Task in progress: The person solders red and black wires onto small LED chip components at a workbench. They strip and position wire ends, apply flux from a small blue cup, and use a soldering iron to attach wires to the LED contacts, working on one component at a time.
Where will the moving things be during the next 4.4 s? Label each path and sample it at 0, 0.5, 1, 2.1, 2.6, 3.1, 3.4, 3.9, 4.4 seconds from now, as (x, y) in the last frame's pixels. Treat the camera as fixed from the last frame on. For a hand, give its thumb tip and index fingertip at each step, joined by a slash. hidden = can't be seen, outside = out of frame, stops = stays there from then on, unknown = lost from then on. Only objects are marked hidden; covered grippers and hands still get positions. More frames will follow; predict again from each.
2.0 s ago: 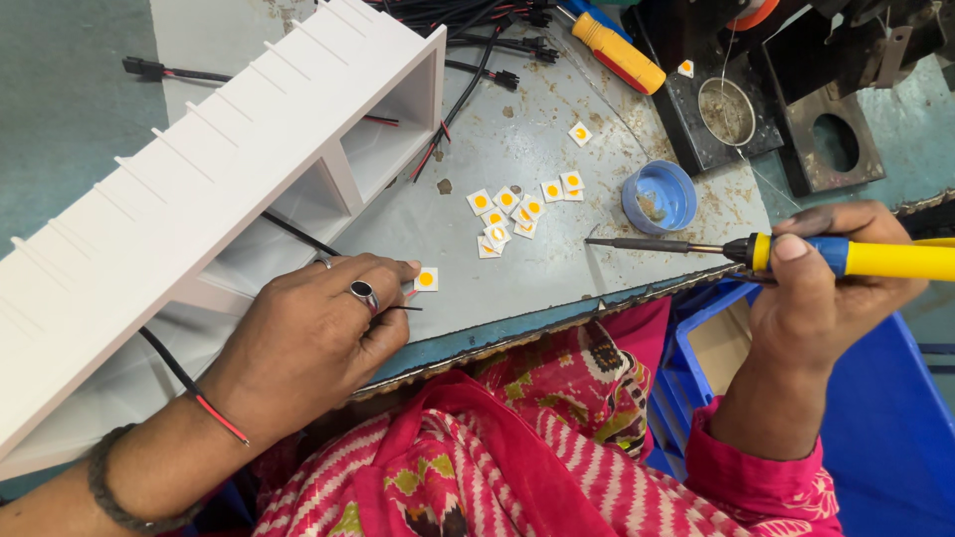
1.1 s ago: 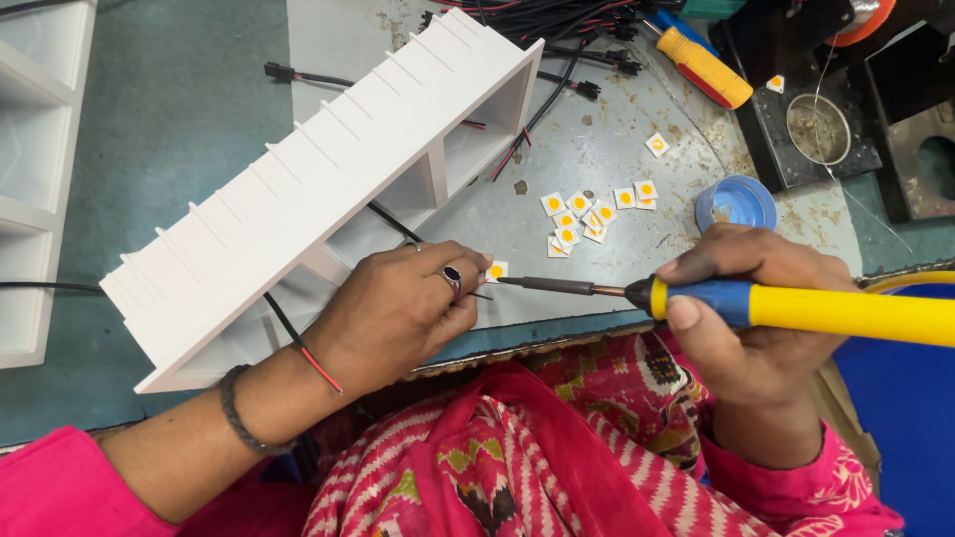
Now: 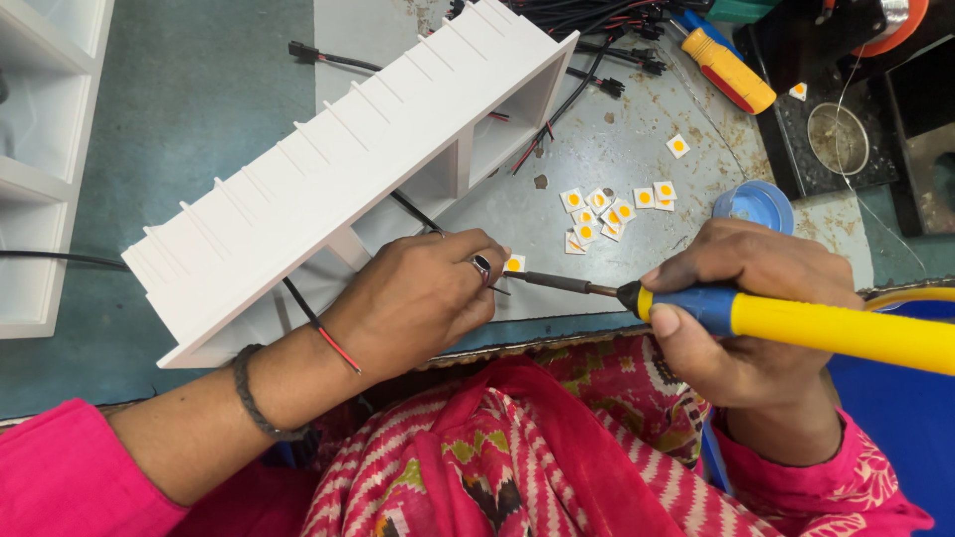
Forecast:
yellow and blue soldering iron: (695, 310) (701, 299) (774, 303) (594, 243) (598, 239) (592, 234) (595, 237) (737, 291) (779, 333)
left hand: (489, 298)/(485, 286) (491, 297)/(495, 277) (492, 297)/(496, 277) (499, 281)/(511, 265) (508, 288)/(504, 269) (494, 288)/(487, 276) (489, 292)/(481, 284) (492, 291)/(491, 276) (494, 288)/(478, 287)
right hand: (659, 301)/(672, 275) (660, 291)/(673, 266) (743, 302)/(752, 264) (519, 282)/(570, 246) (531, 265)/(577, 236) (525, 267)/(572, 234) (521, 268)/(573, 236) (713, 307)/(755, 259) (770, 325)/(772, 300)

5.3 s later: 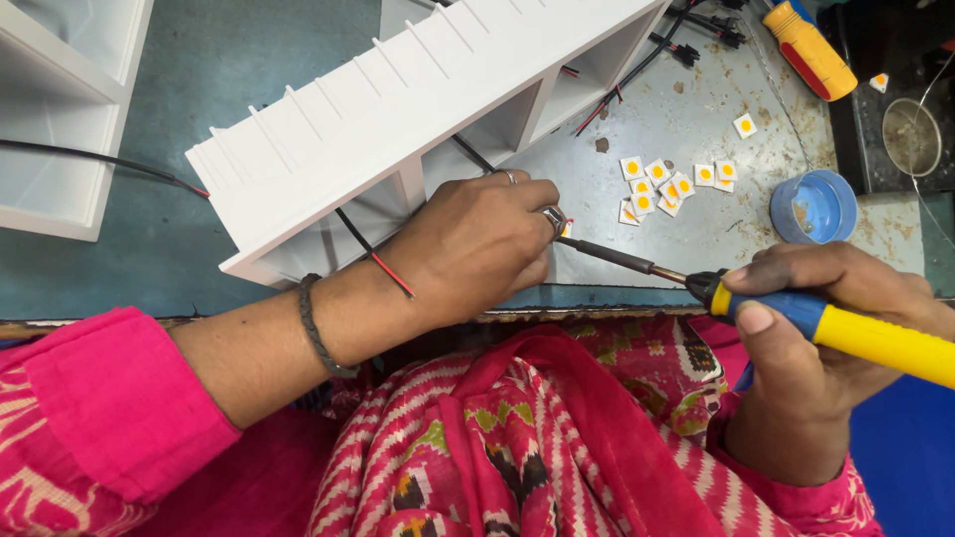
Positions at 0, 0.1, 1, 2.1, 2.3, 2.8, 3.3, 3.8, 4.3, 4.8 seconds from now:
yellow and blue soldering iron: (779, 310) (774, 312) outside outside outside (866, 300) (787, 288) (788, 288) (827, 290) (870, 290)
left hand: (537, 251)/(527, 243) (538, 252)/(531, 244) (530, 255)/(527, 244) (532, 251)/(517, 250) (534, 253)/(525, 247) (531, 256)/(520, 248) (532, 258)/(513, 255) (532, 256)/(509, 256) (531, 253)/(514, 251) (532, 253)/(520, 247)
right hand: (743, 297)/(755, 285) (737, 299)/(752, 285) outside/(945, 309) outside outside (850, 294)/(870, 287) (755, 277)/(790, 274) (757, 272)/(788, 276) (794, 278)/(826, 271) (848, 319)/(868, 258)

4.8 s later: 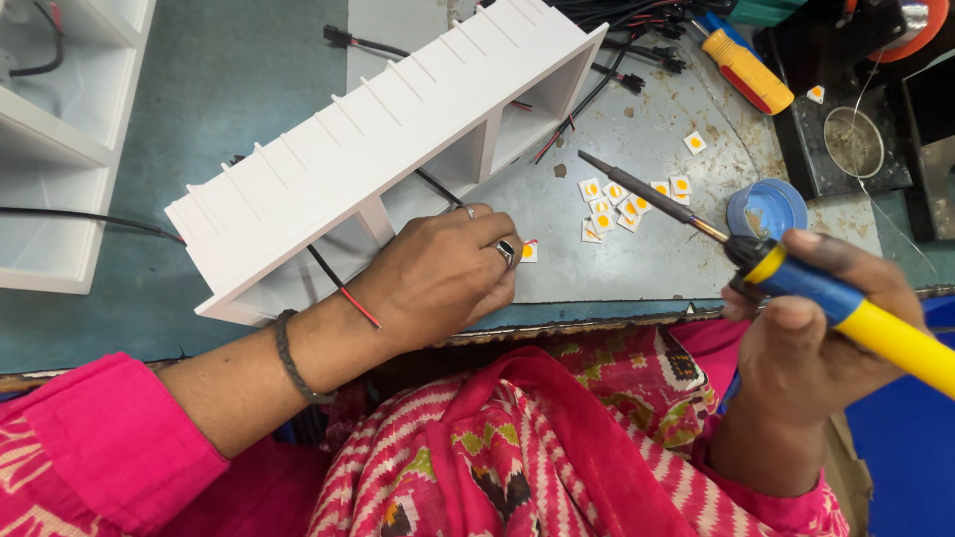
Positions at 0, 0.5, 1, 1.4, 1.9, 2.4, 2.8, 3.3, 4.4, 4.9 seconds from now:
yellow and blue soldering iron: (815, 289) (867, 300) (852, 307) (852, 311) (844, 307) (854, 292) (879, 291) (847, 229) (762, 176) (878, 225)
white three-compartment plastic housing: (391, 158) (391, 158) (380, 159) (372, 160) (360, 161) (345, 163) (341, 165) (343, 151) (322, 155) (322, 155)
small blue flux cup: (767, 212) (767, 212) (767, 212) (767, 212) (767, 212) (767, 212) (767, 212) (749, 213) (645, 168) (744, 210)
white LED chip with yellow dot: (528, 251) (500, 265) (473, 280) stops
black cable with red and black leads: (439, 186) (411, 188) stops
black cable with red and black leads: (522, 104) (533, 82) (516, 92) (502, 100) (483, 111) (495, 129) (493, 123) (589, 186) (607, 181) (610, 167)
left hand: (505, 275)/(493, 270) (546, 150)/(544, 144) unknown
right hand: (793, 318)/(813, 259) (846, 335)/(855, 280) (854, 354)/(837, 311) (854, 356)/(812, 341) (850, 351)/(823, 315) (849, 315)/(816, 282) (811, 256)/(882, 229) (711, 249)/(838, 215) (617, 215)/(738, 173) (693, 252)/(845, 213)

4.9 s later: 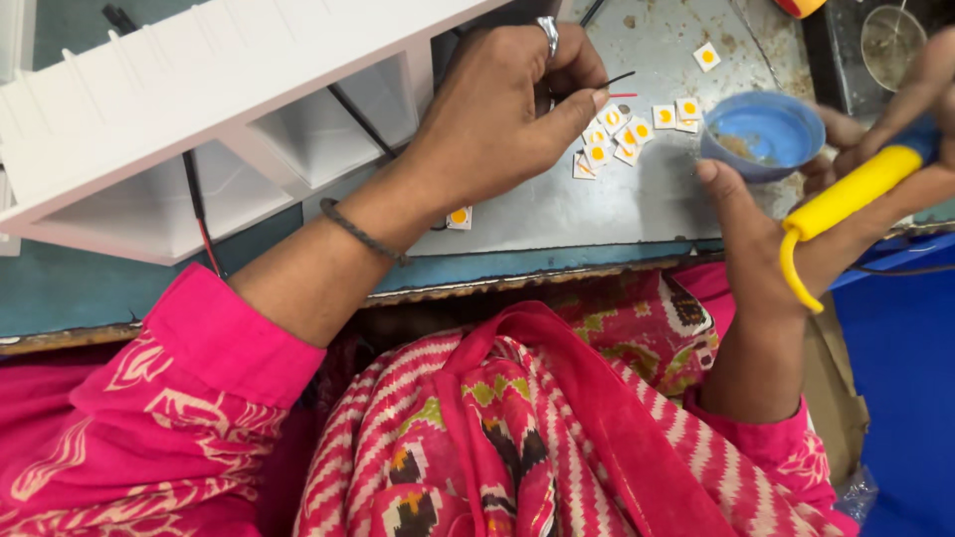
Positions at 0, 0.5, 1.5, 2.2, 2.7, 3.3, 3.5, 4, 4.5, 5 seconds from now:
yellow and blue soldering iron: (918, 145) (874, 153) (839, 90) (815, 104) (807, 111) (787, 145) (790, 147) (787, 152) (788, 146) (806, 129)
small blue flux cup: (761, 134) (727, 166) (675, 104) (658, 109) (656, 107) (658, 102) (657, 101) (653, 104) (658, 97) (676, 87)
black cable with red and black leads: (604, 88) (612, 102) (619, 99) (616, 114) (609, 114) (590, 129) (592, 129) (597, 128) (599, 126) (598, 109)
left hand: (603, 98)/(588, 89) (603, 110)/(589, 105) (614, 104)/(593, 97) (605, 115)/(585, 108) (597, 122)/(574, 111) (583, 134)/(564, 136) (586, 134)/(566, 134) (591, 137)/(570, 133) (594, 132)/(572, 129) (594, 120)/(576, 120)
right hand: (700, 188)/(880, 131) (712, 205)/(863, 145) (658, 182)/(824, 110) (631, 178)/(800, 111) (621, 176)/(787, 114) (602, 172)/(764, 129) (604, 173)/(766, 134) (609, 179)/(767, 141) (615, 175)/(765, 135) (619, 167)/(783, 127)

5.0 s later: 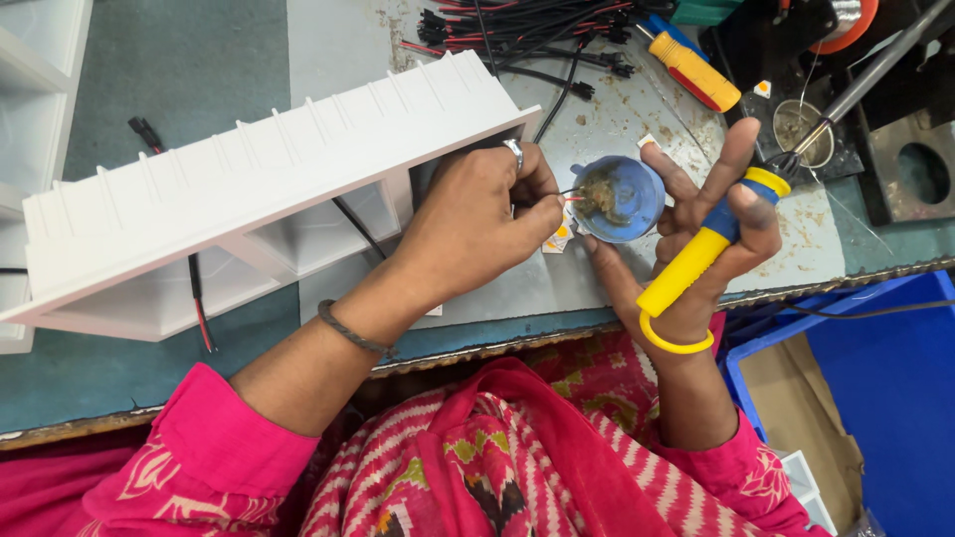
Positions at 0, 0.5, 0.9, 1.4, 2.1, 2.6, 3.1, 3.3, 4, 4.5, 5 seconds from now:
yellow and blue soldering iron: (737, 209) (751, 208) (758, 206) (762, 201) (878, 233) (813, 233) (643, 209) (638, 207) (617, 215) (793, 271) (740, 291)
white three-compartment plastic housing: (276, 194) (276, 194) (276, 194) (276, 194) (276, 194) (219, 169) (223, 185) (220, 192) stops
small blue flux cup: (616, 198) (622, 202) (627, 206) (630, 202) (737, 206) (727, 224) stops
white LED chip with yellow dot: hidden hidden hidden hidden (558, 202) (558, 202) (523, 239) (516, 238) (512, 244) stops
black cable with red and black leads: (561, 195) (557, 192) (549, 195) (548, 199) (544, 201) (374, 108) (407, 138) (410, 151) (413, 171) (417, 169) (420, 167)
left hand: (559, 206)/(543, 204) (554, 205)/(544, 196) (548, 205)/(543, 192) (541, 209)/(538, 194) (547, 212)/(543, 200) (478, 176)/(466, 170) (493, 220)/(486, 207) (495, 235)/(497, 219) (487, 266)/(490, 250) (489, 264)/(505, 240) (490, 263)/(507, 239)
right hand: (586, 240)/(716, 211) (585, 240)/(734, 200) (587, 249)/(751, 196) (594, 245)/(756, 193) (687, 241)/(862, 217) (658, 242)/(786, 222) (581, 231)/(613, 196) (554, 246)/(608, 203) (530, 256)/(589, 210) (784, 296)/(809, 235) (733, 285)/(736, 276)

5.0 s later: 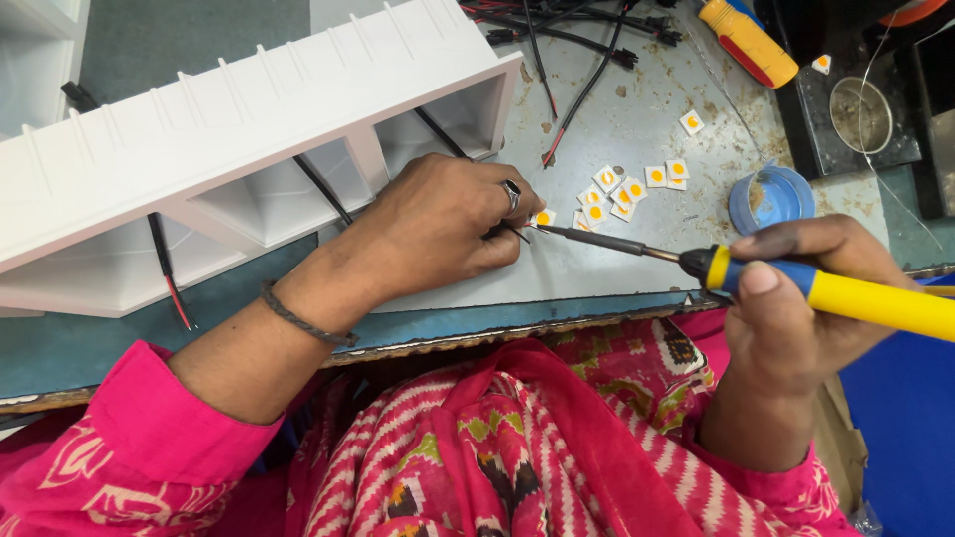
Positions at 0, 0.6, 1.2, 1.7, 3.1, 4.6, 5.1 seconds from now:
yellow and blue soldering iron: (771, 277) (734, 284) (867, 258) (932, 288) (935, 274) (765, 278) (744, 299)
white LED chip with yellow dot: (543, 218) (543, 219) (539, 230) (550, 249) (549, 235) (542, 238) (542, 238)
black cable with red and black leads: (442, 133) (442, 131) (437, 121) (433, 132) (435, 145) (453, 147) (454, 149)
left hand: (509, 238)/(528, 213) (510, 236)/(533, 210) (511, 233)/(516, 215) (509, 241)/(514, 225) (508, 253)/(510, 237) (520, 256)/(507, 248) (521, 261)/(508, 250)
right hand: (766, 271)/(768, 262) (708, 274)/(716, 256) (848, 278)/(856, 223) outside/(925, 267) (936, 264)/(924, 254) (745, 263)/(757, 257) (723, 287)/(746, 275)

